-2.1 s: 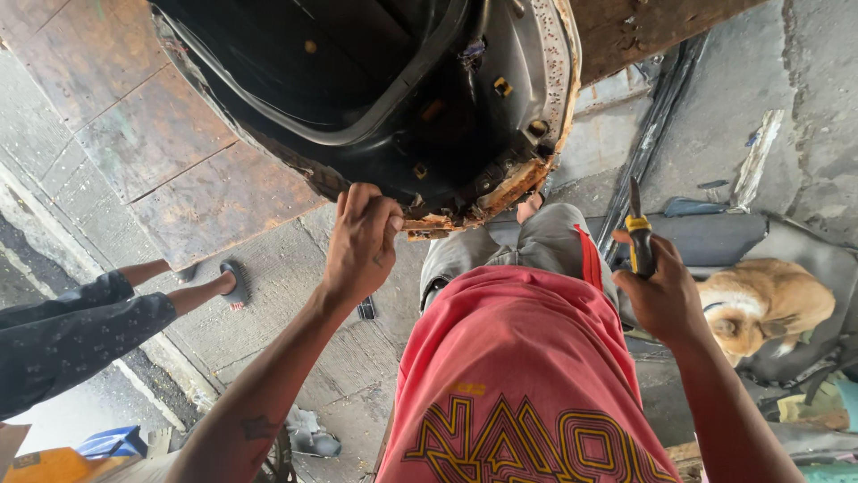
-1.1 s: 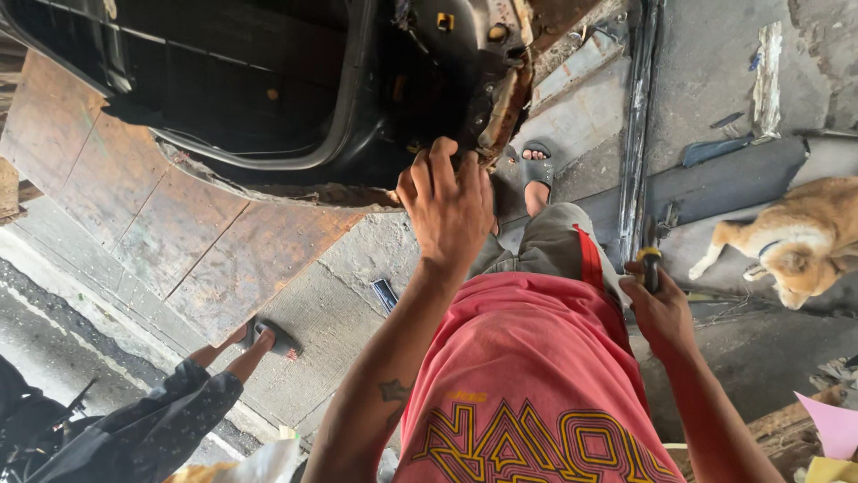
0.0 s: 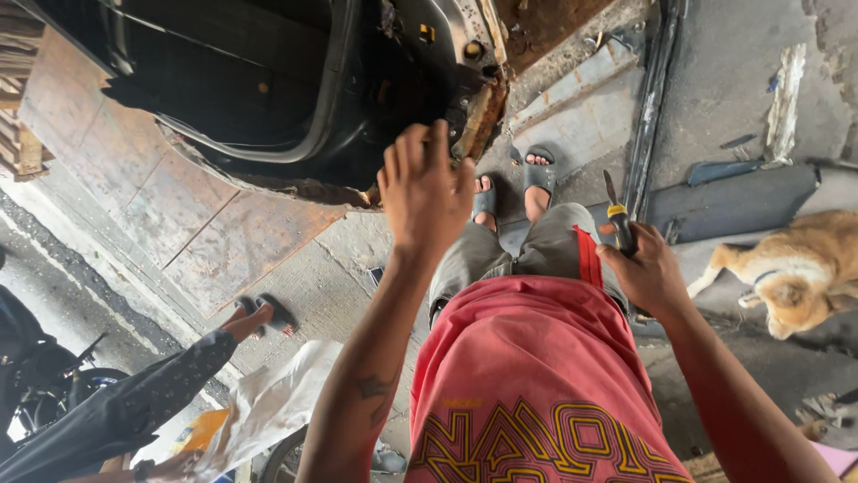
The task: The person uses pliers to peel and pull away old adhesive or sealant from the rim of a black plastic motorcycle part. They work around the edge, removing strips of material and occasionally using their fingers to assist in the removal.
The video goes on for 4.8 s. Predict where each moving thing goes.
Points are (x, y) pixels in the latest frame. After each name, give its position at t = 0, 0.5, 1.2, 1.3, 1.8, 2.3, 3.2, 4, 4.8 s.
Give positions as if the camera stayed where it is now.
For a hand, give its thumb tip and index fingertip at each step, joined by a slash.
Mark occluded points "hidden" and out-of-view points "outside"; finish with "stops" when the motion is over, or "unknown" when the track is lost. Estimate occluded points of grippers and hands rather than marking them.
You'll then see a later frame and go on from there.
yellow and black pliers: (618, 216) (634, 220) (627, 218) (627, 219) (626, 215) (628, 214) (639, 204) (565, 240) (509, 246)
black plastic motorcycle seat base: (275, 74) (262, 65) (261, 81) (262, 79) (265, 89) (261, 91) (261, 114) (317, 95) (307, 93)
left hand: (466, 168)/(446, 133) (473, 171)/(450, 146) (469, 144)/(469, 137) (469, 144)/(470, 139) (493, 165)/(491, 151) (501, 145)/(468, 117) (439, 157)/(413, 141) (444, 256)/(431, 237) (438, 251)/(447, 249)
right hand: (605, 251)/(610, 232) (616, 251)/(620, 237) (610, 252)/(617, 234) (610, 254)/(617, 236) (610, 250)/(613, 234) (611, 250)/(616, 232) (623, 241)/(625, 224) (533, 253)/(539, 240) (481, 239)/(482, 230)

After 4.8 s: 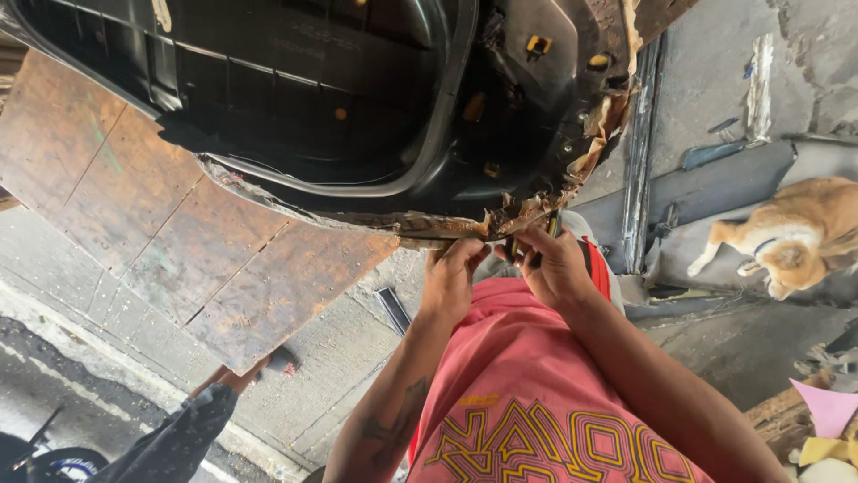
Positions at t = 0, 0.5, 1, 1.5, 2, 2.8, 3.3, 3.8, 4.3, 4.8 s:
yellow and black pliers: (547, 231) (600, 231) (644, 231) (639, 227) (573, 212) (559, 214) (612, 220) (636, 315) (631, 228) (597, 192)
black plastic motorcycle seat base: (342, 94) (341, 90) (321, 76) (323, 82) (330, 95) (332, 102) (348, 91) (398, 181) (367, 98) (360, 20)
left hand: (475, 242)/(484, 240) (480, 220)/(480, 220) (505, 216)/(508, 179) (495, 216)/(510, 207) (498, 231)/(507, 225) (501, 233)/(506, 231) (434, 246)/(447, 229) (434, 273)/(425, 268) (413, 220)/(408, 203) (440, 170)/(435, 161)
right hand: (518, 227)/(518, 218) (520, 197)/(521, 204) (625, 254)/(623, 246) (624, 256)/(625, 243) (603, 245)/(588, 222) (591, 233)/(572, 214) (622, 268)/(596, 233) (618, 296)/(615, 268) (629, 267)/(618, 238) (611, 240)/(603, 191)

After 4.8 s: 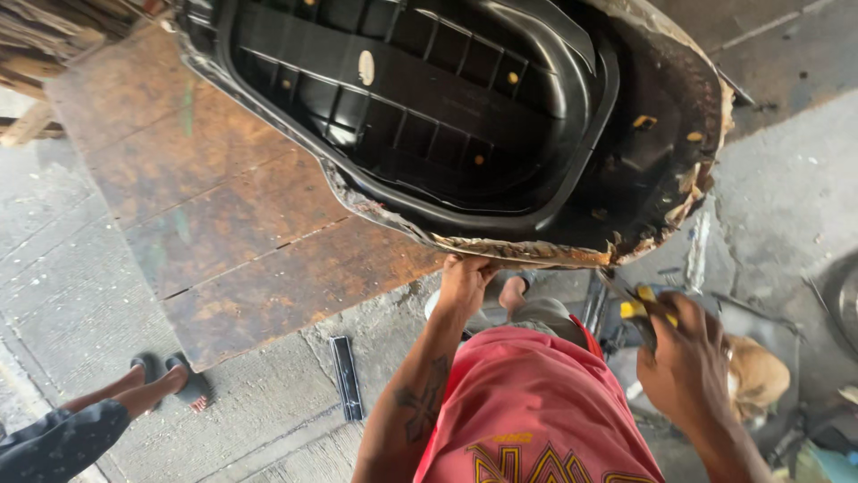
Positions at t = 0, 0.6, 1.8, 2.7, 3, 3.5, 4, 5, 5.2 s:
yellow and black pliers: (638, 305) (569, 267) (569, 257) (692, 333) (685, 345) (670, 310) (566, 271) (682, 269) (710, 291)
black plastic motorcycle seat base: (463, 121) (468, 134) (475, 139) (472, 150) (466, 145) (466, 169) (490, 177) (499, 173) (500, 172)
left hand: (489, 254)/(487, 245) (492, 256)/(492, 250) (492, 256)/(495, 248) (559, 284)/(568, 246) (548, 278)/(564, 257) (517, 325)/(534, 284) (510, 321)/(537, 280) (531, 326)/(553, 282) (583, 336)/(592, 285)
right hand: (646, 351)/(645, 305) (590, 293)/(584, 271) (595, 277)/(589, 259) (673, 380)/(671, 340) (671, 389)/(669, 352) (678, 352)/(670, 310) (599, 306)/(586, 277) (703, 329)/(691, 274) (721, 342)/(712, 288)

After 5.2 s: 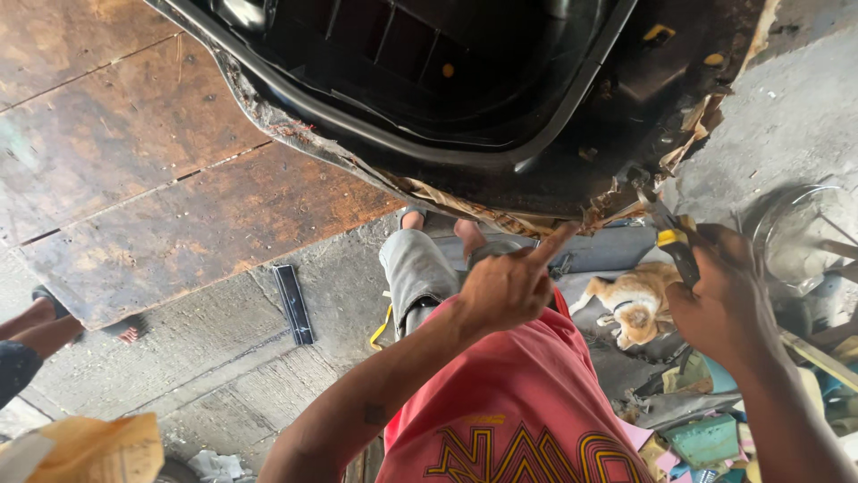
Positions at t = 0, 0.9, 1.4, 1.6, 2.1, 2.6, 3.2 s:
yellow and black pliers: (674, 233) (658, 248) (662, 244) (664, 241) (684, 228) (638, 216) (618, 226)
black plastic motorcycle seat base: (463, 74) (418, 46) (412, 51) (416, 46) (438, 58) (441, 76) (437, 85)
left hand: (541, 277)/(556, 223) (581, 202)/(570, 190) (558, 209)/(549, 203) (562, 206)/(555, 205) (559, 261)/(581, 235) (536, 245)/(559, 222) (537, 236)/(552, 226)
right hand: (674, 285)/(677, 231) (656, 286)/(654, 251) (662, 281)/(656, 248) (664, 277)/(657, 247) (686, 268)/(688, 229) (679, 256)/(655, 220) (651, 257)/(640, 236)

